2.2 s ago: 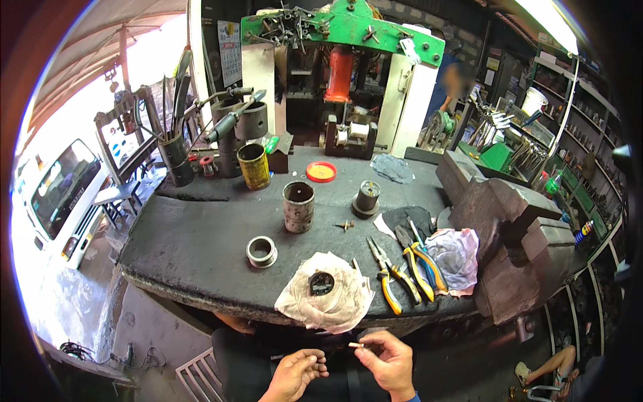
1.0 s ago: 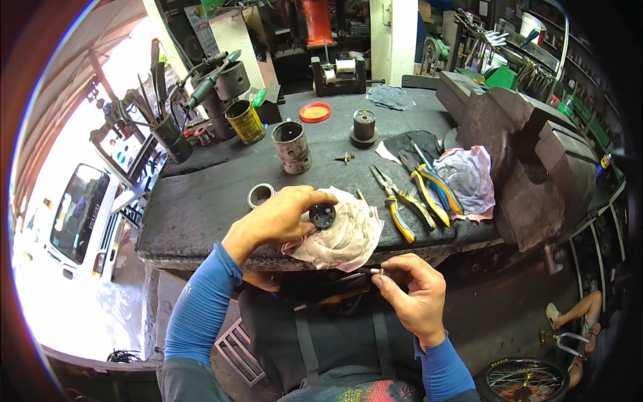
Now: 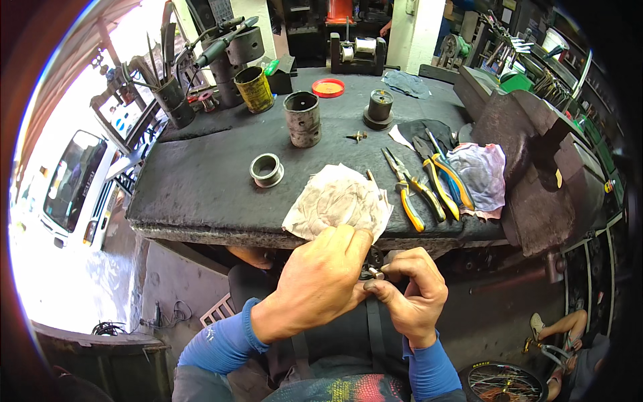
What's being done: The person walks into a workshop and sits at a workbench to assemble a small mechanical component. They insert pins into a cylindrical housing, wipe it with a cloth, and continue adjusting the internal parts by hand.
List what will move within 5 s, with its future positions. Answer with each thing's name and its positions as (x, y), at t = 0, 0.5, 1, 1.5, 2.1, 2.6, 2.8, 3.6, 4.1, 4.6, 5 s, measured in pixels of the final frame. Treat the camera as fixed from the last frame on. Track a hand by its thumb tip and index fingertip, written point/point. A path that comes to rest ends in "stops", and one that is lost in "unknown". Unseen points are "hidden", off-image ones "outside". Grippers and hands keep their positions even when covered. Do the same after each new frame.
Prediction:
black round plastic cap with metal terminals: (370, 262) (380, 266) (382, 266) (383, 275) (374, 273) (369, 257) (366, 257) (354, 188) (352, 171) (348, 166) (360, 176)
small metal pin: (375, 272) (376, 275) hidden hidden hidden hidden hidden hidden hidden (358, 174) (370, 186)
left hand: (365, 284)/(365, 244) (369, 289)/(376, 248) (373, 287)/(378, 245) (388, 293)/(382, 252) (378, 293)/(370, 250) (370, 277)/(357, 261) (366, 274)/(355, 263) (340, 193)/(356, 198) (335, 176)/(355, 178) (345, 174)/(352, 174) (359, 187)/(362, 180)
right hand: (366, 283)/(385, 271) (363, 286)/(381, 270) (381, 278)/(396, 257) (395, 287)/(376, 270) (392, 285)/(373, 274) (377, 270)/(376, 267) (373, 270)/(375, 265) (349, 228)/(353, 219) (346, 208)/(349, 200) (385, 203)/(382, 195) (379, 205)/(389, 190)

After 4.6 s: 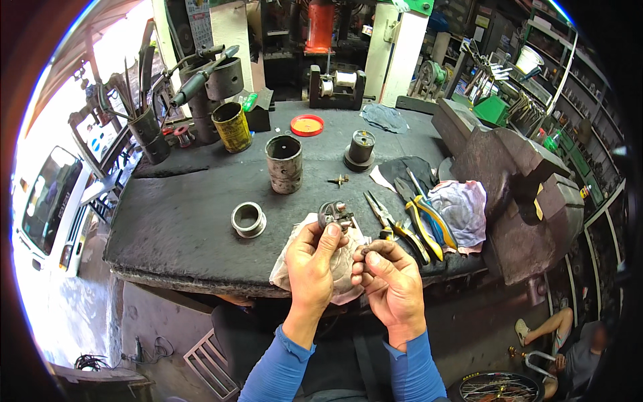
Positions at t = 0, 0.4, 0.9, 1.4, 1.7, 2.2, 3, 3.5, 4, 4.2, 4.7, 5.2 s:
black round plastic cap with metal terminals: (334, 216) (346, 225) (369, 229) (359, 226) (353, 228) (346, 228) (348, 229) (349, 231) (349, 230) (351, 231) (349, 233) (370, 231)
small metal pin: (345, 224) (356, 236) hidden hidden hidden (357, 240) (360, 241) (360, 243) (361, 242) (362, 242) (360, 243) hidden
left hand: (332, 226)/(337, 224) (346, 238)/(347, 229) (364, 239)/(359, 232) (359, 239)/(351, 230) (351, 240)/(346, 232) (350, 241)/(347, 232) (351, 242)/(348, 234) (352, 245)/(348, 236) (355, 245)/(349, 235) (355, 248)/(347, 236) (351, 248)/(344, 237) (368, 248)/(356, 236)
right hand: (374, 255)/(370, 246) (368, 257)/(377, 241) (377, 247)/(380, 234) (372, 243)/(375, 228) (365, 245)/(371, 234) (359, 250)/(366, 237) (364, 252)/(369, 238) (362, 251)/(369, 243) (363, 252)/(369, 240) (364, 251)/(370, 240) (362, 254)/(366, 242) (380, 241)/(381, 240)

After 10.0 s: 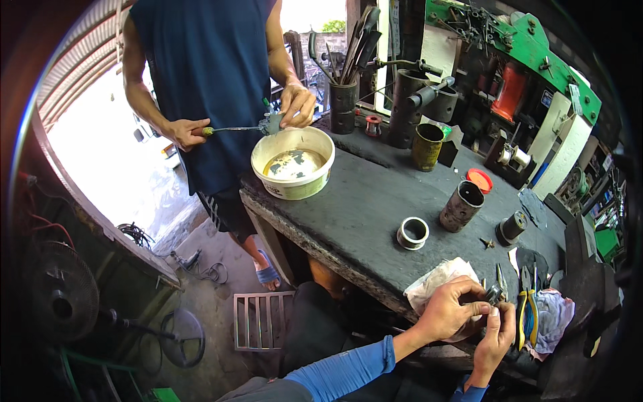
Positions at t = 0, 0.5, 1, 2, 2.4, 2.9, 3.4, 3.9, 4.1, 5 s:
black round plastic cap with metal terminals: (494, 294) (493, 293) (483, 290) (483, 287) (484, 290) (486, 293) (481, 304) (475, 300) (474, 297) (490, 300)
left hand: (486, 309)/(482, 296) (486, 306)/(480, 295) (476, 302)/(475, 290) (479, 303)/(478, 292) (478, 306)/(477, 293) (481, 308)/(479, 294) (477, 321)/(482, 298) (468, 314)/(474, 291) (467, 314)/(473, 289) (486, 310)/(489, 289)
right hand: (499, 307)/(491, 315) (498, 305)/(491, 309) (488, 306)/(492, 302) (490, 303)/(487, 310) (489, 305)/(485, 312) (494, 305)/(492, 304) (493, 310)/(492, 303) (488, 305)/(488, 297) (488, 302)/(484, 299) (499, 301)/(500, 299)

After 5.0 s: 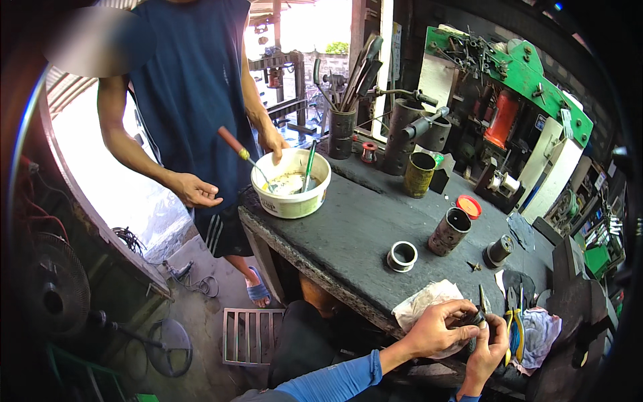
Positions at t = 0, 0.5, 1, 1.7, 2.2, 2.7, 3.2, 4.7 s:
black round plastic cap with metal terminals: (475, 321) (474, 318) (476, 316) (475, 314) (472, 313) (465, 306) stops
left hand: (471, 330)/(475, 311) (473, 325)/(476, 314) (474, 323)/(475, 313) (475, 320)/(474, 310) (466, 307)/(469, 301) (458, 306)/(461, 296) (462, 305)/(463, 297) (465, 309)/(465, 306)
right hand: (485, 321)/(485, 319) (482, 324)/(484, 320) (482, 324)/(484, 318) (482, 322)/(485, 316) (473, 326)/(479, 317) (459, 324)/(468, 316) (464, 323)/(473, 314) (465, 325)/(472, 320)

